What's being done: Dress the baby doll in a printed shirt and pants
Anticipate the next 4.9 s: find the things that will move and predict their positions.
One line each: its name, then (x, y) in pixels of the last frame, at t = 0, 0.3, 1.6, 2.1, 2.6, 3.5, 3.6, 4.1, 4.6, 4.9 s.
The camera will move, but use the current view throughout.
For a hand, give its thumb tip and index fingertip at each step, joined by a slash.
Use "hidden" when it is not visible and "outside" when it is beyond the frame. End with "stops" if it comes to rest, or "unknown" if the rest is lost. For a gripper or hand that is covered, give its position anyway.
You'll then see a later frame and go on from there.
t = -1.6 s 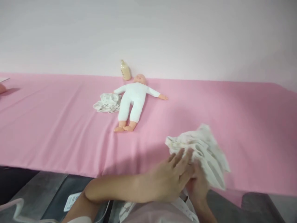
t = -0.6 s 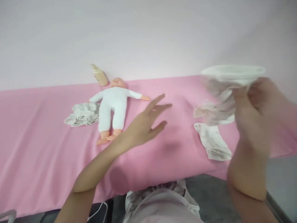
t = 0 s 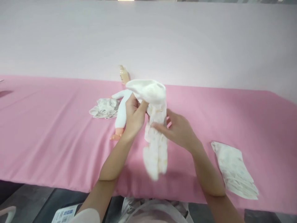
white printed baby shirt: (155, 118) (152, 100) hidden hidden (183, 142) (195, 136) (201, 156) hidden (189, 136) (177, 133)
left hand: (150, 96)/(150, 98) (143, 95)/(140, 80) (172, 132)/(168, 127) (170, 109)/(173, 109) (173, 130)/(179, 103) (147, 102)/(151, 101) (183, 136)/(183, 118) (159, 115)/(162, 114) (147, 113)/(141, 115) (153, 109)/(152, 111)
right hand: (157, 122)/(159, 114) (161, 114)/(160, 111) (211, 93)/(206, 100) (168, 110)/(171, 106) (183, 105)/(181, 104) (240, 100)/(229, 95) (231, 102)/(213, 97) unknown

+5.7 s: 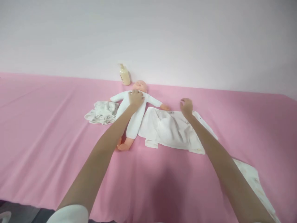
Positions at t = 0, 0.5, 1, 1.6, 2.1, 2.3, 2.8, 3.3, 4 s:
white printed baby shirt: (173, 130) (173, 130) (173, 130) (173, 130) (191, 137) (199, 139) (155, 134) (156, 131) (152, 130)
baby doll with white body: (133, 108) (132, 108) (171, 123) (178, 139) (178, 134) (177, 132) (177, 132) (180, 135) (181, 134)
left hand: (143, 97)/(142, 95) (132, 93)/(124, 94) (170, 113)/(157, 90) (176, 128)/(168, 114) unknown
right hand: (181, 103)/(180, 101) (139, 99)/(141, 98) (185, 104)/(182, 104) (186, 122)/(185, 122) (161, 115)/(157, 109) (154, 116)/(147, 112) (157, 106)/(156, 99) (161, 101)/(163, 91) (157, 112)/(154, 106)

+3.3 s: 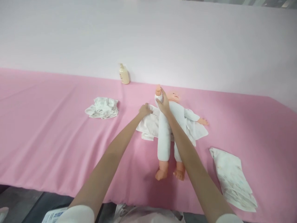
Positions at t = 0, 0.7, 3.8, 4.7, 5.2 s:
white printed baby shirt: (152, 125) (148, 123) (156, 121) (157, 116) (158, 115)
baby doll with white body: (173, 126) (173, 126) (170, 131) stops
left hand: (153, 113)/(148, 105) (146, 108)/(146, 101) (166, 112)/(165, 107) (182, 112)/(182, 106) (177, 111)/(180, 102)
right hand: (157, 98)/(159, 89) (154, 107)/(151, 103) (173, 112)/(172, 117) unknown

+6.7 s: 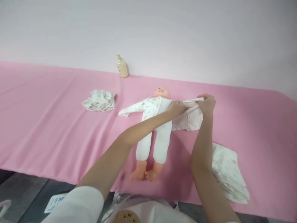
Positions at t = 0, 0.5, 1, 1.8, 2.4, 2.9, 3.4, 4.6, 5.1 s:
white printed baby shirt: (160, 109) (159, 116) (163, 112) (160, 112) (156, 111) (175, 114) stops
white printed baby pants: (228, 172) (228, 172) (228, 172) (228, 172) (228, 172) (228, 172) (228, 172) (228, 172) (215, 156)
right hand: (197, 102)/(197, 98) (173, 110)/(171, 107) (163, 120)/(158, 118) (163, 104)/(169, 101) (163, 100)/(163, 103) (194, 103)/(194, 107) (182, 116)/(180, 111) (174, 150)/(178, 137) (220, 154)/(215, 152)

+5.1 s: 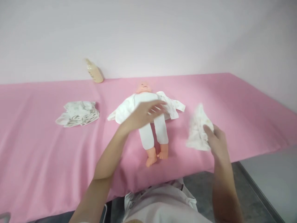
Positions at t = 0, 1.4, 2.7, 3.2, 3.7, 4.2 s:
white printed baby pants: (200, 130) (169, 140) (162, 133) (161, 131) (158, 126) (158, 126)
left hand: (162, 113)/(166, 104) (149, 100)/(148, 98) (154, 118)/(151, 115) (155, 121)/(156, 114) (153, 113)/(156, 103) (153, 122)/(156, 111)
right hand: (203, 127)/(199, 127) (180, 95)/(175, 91) (157, 100)/(154, 104) (157, 105)/(157, 109) (154, 118)/(147, 103) (154, 108)/(151, 108)

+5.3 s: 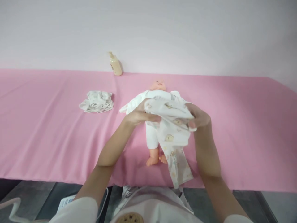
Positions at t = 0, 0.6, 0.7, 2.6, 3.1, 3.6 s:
white printed baby pants: (172, 129) (168, 125) (167, 125) (155, 138) (148, 132) (147, 124)
baby doll with white body: (155, 121) (155, 121) (155, 121) hidden (152, 114) (154, 114)
left hand: (161, 122)/(168, 112) (156, 107)/(163, 96) (155, 105)/(162, 95) unknown
right hand: (184, 128)/(177, 124) (170, 130)/(161, 108) (170, 125)/(164, 104) (160, 121)/(154, 122) (156, 134)/(147, 132) (148, 136)/(143, 136)

